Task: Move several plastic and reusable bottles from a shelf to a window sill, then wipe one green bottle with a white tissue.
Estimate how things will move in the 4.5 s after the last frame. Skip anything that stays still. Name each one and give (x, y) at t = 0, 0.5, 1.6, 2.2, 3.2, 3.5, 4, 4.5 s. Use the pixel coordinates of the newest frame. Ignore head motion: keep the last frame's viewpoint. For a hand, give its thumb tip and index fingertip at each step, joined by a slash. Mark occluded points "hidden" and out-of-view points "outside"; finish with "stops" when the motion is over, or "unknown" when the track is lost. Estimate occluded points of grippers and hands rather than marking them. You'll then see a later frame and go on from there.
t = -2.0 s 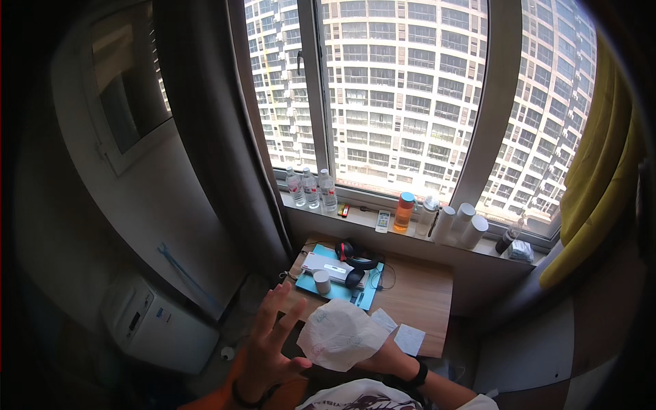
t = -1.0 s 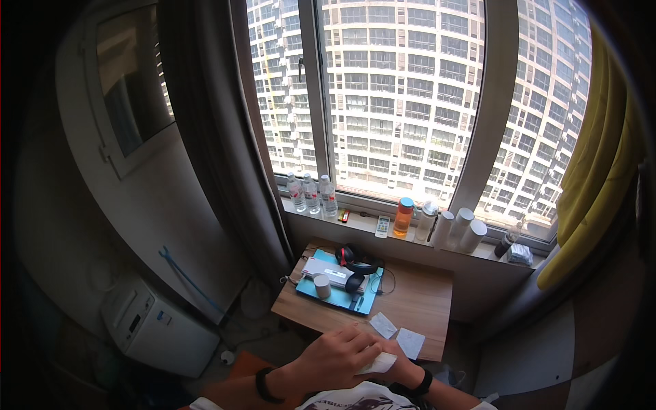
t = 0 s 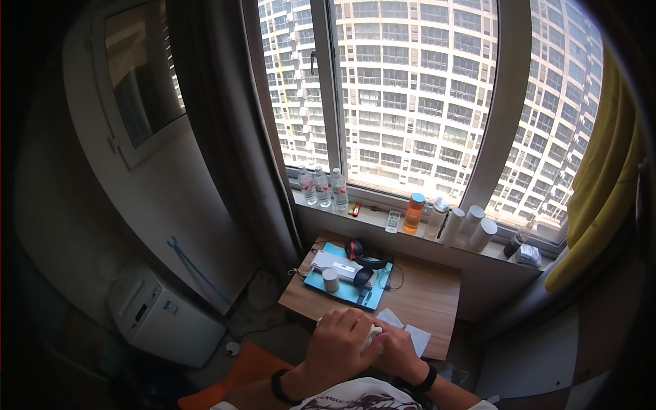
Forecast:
white tissue: (371, 334) (374, 366) (364, 327) (387, 334) (311, 368) (355, 370) (419, 364) (472, 352)
left hand: (384, 339)/(368, 323) (380, 376)/(368, 359) (419, 347)/(416, 329) (400, 348)/(397, 322) (314, 381)/(320, 361) (331, 380)/(330, 364) (403, 384)/(413, 363) (471, 367)/(483, 342)
right hand: (358, 355)/(366, 320) (361, 374)/(359, 339) (379, 357)/(381, 341) (370, 365)/(363, 343) (301, 391)/(299, 368) (321, 382)/(321, 364) (364, 385)/(365, 364) unknown

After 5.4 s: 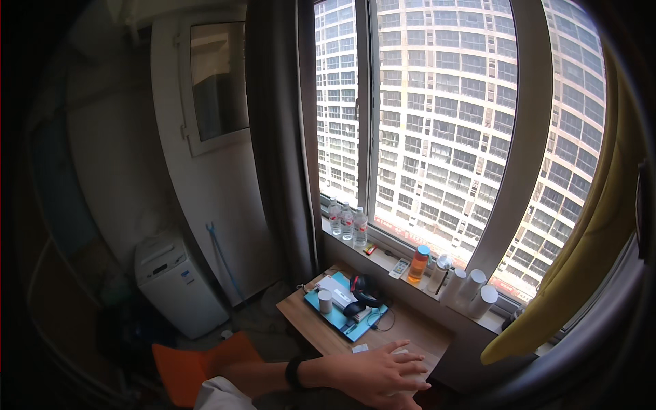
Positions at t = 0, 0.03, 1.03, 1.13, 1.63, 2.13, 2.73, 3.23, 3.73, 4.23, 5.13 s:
white tissue: (408, 371) (409, 371) (381, 374) (378, 366) (315, 352) (284, 355) (273, 388) (292, 373) (281, 384) (286, 344) (347, 377)
green reusable bottle: hidden hidden hidden hidden (327, 377) (297, 380) hidden hidden hidden (275, 351) hidden
left hand: (400, 404)/(427, 384) (402, 403)/(428, 381) (377, 385)/(389, 366) (372, 380)/(382, 356) (305, 360)/(312, 334) (275, 374)/(291, 354) (269, 400)/(284, 383) (288, 384)/(297, 368) (274, 396)/(296, 386) (306, 374)/(319, 359) (370, 382)/(387, 367)

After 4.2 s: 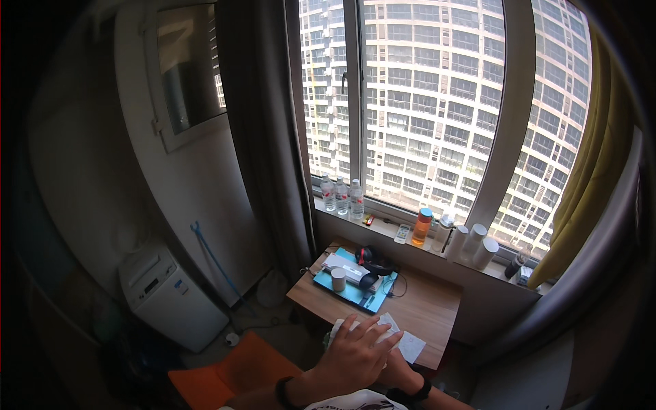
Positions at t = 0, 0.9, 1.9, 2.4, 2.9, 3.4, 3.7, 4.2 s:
white tissue: (357, 329) (418, 342) (437, 337) (403, 381) (341, 380) (295, 397) (281, 389) (274, 363)
left hand: (388, 351)/(395, 331) (440, 338)/(448, 320) (440, 353)/(447, 327) (402, 388)/(403, 378) (340, 391)/(350, 368) outside/(323, 401) outside/(307, 397) (303, 393)/(311, 378)
right hand: (358, 368)/(357, 344) (409, 367)/(404, 343) (411, 366)/(408, 338) (382, 391)/(378, 364) (335, 395)/(345, 365) (303, 408)/(304, 381) (292, 406)/(291, 378) (298, 392)/(301, 363)

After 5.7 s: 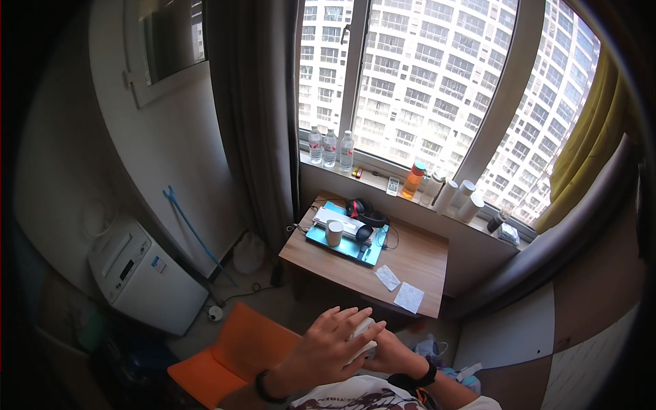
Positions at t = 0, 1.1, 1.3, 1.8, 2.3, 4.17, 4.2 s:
white tissue: (363, 338) (431, 237) (435, 242) (393, 226) (432, 240) (244, 388) (240, 390)
green reusable bottle: hidden hidden hidden (406, 257) (420, 271) hidden hidden
left hand: (369, 353)/(381, 325) (439, 248)/(441, 231) (443, 253)/(447, 238) (385, 210)/(386, 205) (438, 252)/(436, 233) (256, 391)/(225, 361) (256, 390)/(224, 363)
right hand: (355, 362)/(352, 333) (406, 280)/(406, 254) (411, 288)/(404, 260) (416, 275)/(410, 244) (415, 282)/(409, 255) (274, 381)/(240, 357) (271, 382)/(238, 359)

